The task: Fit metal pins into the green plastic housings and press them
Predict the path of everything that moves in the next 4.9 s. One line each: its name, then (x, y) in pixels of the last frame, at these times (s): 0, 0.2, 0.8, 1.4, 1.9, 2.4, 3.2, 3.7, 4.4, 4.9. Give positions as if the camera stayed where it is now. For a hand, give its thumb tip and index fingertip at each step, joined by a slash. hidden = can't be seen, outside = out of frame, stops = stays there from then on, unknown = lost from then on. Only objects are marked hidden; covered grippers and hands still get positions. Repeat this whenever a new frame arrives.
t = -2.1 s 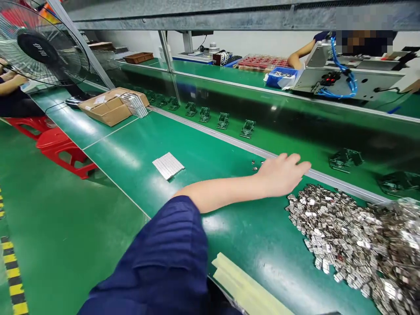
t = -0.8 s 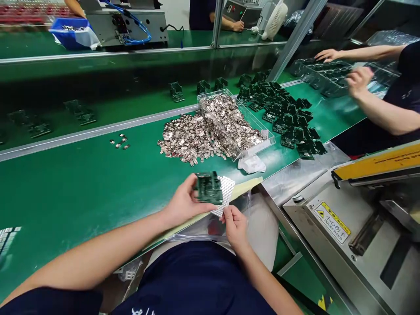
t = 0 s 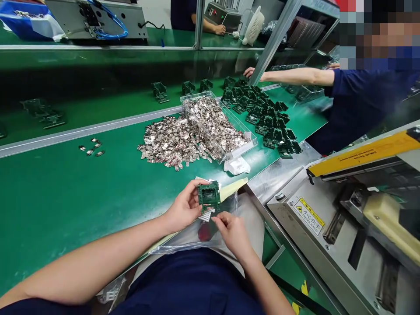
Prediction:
green plastic housing: (209, 195) (196, 188) (171, 182) (170, 182) (170, 182) (169, 183) (169, 183) (163, 180) (167, 184) (177, 196)
sheet of silver metal pins: (207, 208) (204, 195) stops
left hand: (213, 207)/(208, 186) (203, 200)/(193, 180) (176, 190)/(169, 177) (176, 190)/(166, 176) (175, 189)/(167, 175) (175, 192)/(166, 175) (178, 192)/(165, 185) (174, 189)/(160, 184) (178, 197)/(163, 183) (179, 205)/(173, 185)
right hand: (216, 216)/(217, 226) (228, 191)/(225, 194) (227, 175)/(222, 169) (207, 163)/(205, 161) (208, 167)/(208, 167) (195, 180)/(191, 181) (180, 200)/(177, 200) (180, 200)/(179, 199) (187, 195)/(200, 196) (185, 195)/(196, 194)

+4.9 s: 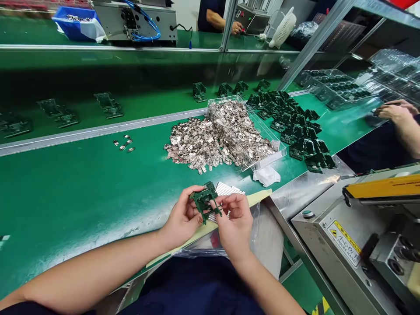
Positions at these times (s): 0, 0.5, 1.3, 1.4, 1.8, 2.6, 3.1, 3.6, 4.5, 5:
green plastic housing: (206, 202) (205, 203) (210, 216) (213, 218) (242, 190) (250, 197) (249, 198) (250, 198) (244, 194) (250, 201)
sheet of silver metal pins: (228, 197) (228, 197) (228, 197) (228, 197) (228, 197) (233, 219) (234, 219) (233, 219) (239, 221) (239, 221)
left hand: (208, 212)/(204, 191) (205, 207)/(203, 193) (213, 216)/(207, 204) (217, 220)/(211, 207) (248, 196)/(233, 183) (255, 203)/(247, 189) (253, 201)/(247, 189) (254, 202)/(248, 190) (249, 198)/(240, 184) (249, 205)/(244, 191)
right hand: (214, 202)/(225, 204) (213, 205)/(222, 210) (214, 215)/(228, 220) (219, 219)/(231, 224) (251, 200)/(243, 192) (253, 218)/(244, 233) (252, 219)/(243, 234) (252, 216)/(241, 229) (269, 231)/(262, 225) (271, 218)/(267, 217)

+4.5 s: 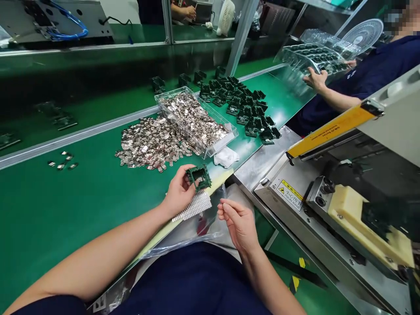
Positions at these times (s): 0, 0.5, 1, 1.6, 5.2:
green plastic housing: (199, 179) (204, 183) (205, 188) (214, 193) hidden
left hand: (202, 181)/(196, 170) (202, 186)/(198, 175) (204, 194)/(200, 180) (214, 201)/(208, 185) (149, 232)/(156, 208)
right hand: (224, 204)/(221, 201) (223, 192)/(222, 193) (206, 192)/(207, 193) (217, 192)/(226, 187) unknown

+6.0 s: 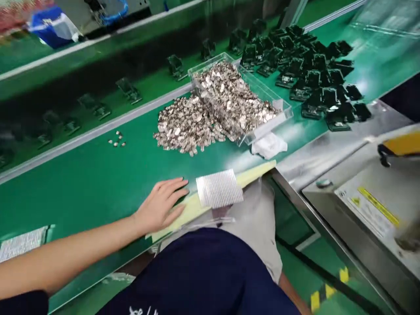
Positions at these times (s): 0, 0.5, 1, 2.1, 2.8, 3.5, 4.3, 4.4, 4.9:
green plastic housing: (129, 90) (129, 90) (129, 90) (121, 84) (184, 164) (185, 174) (210, 175) (220, 169) (220, 187)
left hand: (180, 210)/(188, 197) (177, 195)/(183, 190) (157, 164)/(161, 163) (143, 95)/(125, 87) (189, 175)/(178, 160) (184, 176)/(181, 168) (213, 176)/(206, 166) (222, 171)/(215, 160) (224, 186)/(213, 176)

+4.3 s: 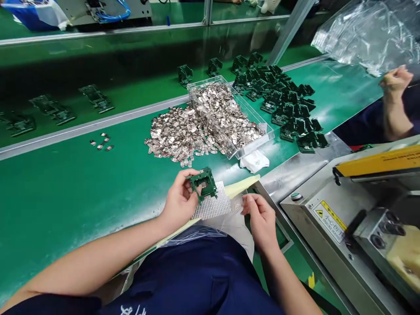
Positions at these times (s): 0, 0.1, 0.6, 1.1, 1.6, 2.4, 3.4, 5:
green plastic housing: hidden hidden hidden hidden hidden hidden outside (151, 63)
green plastic housing: (203, 184) (213, 178) (212, 195) (218, 171) (215, 169) (230, 189) hidden hidden
left hand: (206, 185)/(199, 175) (215, 180)/(208, 169) (216, 195)/(205, 185) (223, 173)/(212, 161) (220, 174)/(208, 162) (222, 195)/(222, 180) outside (159, 75)/(147, 66)
right hand: (242, 195)/(237, 198) (242, 202)/(233, 208) (237, 201)/(227, 208) (220, 210)/(217, 222) (228, 221)/(226, 226) (229, 187)/(234, 195) unknown

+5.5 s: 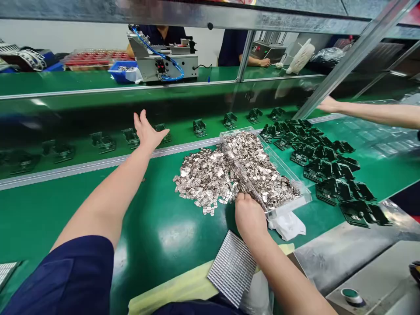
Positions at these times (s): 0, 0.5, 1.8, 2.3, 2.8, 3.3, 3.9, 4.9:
green plastic housing: (161, 133) (167, 166) (222, 251) (221, 268) (219, 277) (231, 304) (261, 270) (259, 268)
left hand: (170, 133)/(151, 114) (174, 172)/(164, 157) (234, 267)/(215, 229) (229, 283)/(216, 243) (223, 271)/(216, 248) (229, 286)/(225, 266) (256, 266)/(248, 242) (255, 261)/(249, 238)
right hand: (246, 204)/(240, 204) (238, 199)/(237, 199) (245, 256)/(243, 256) (231, 266)/(227, 266) (227, 270)/(230, 266) (235, 288)/(241, 289) (263, 304)/(252, 298) (274, 293)/(267, 290)

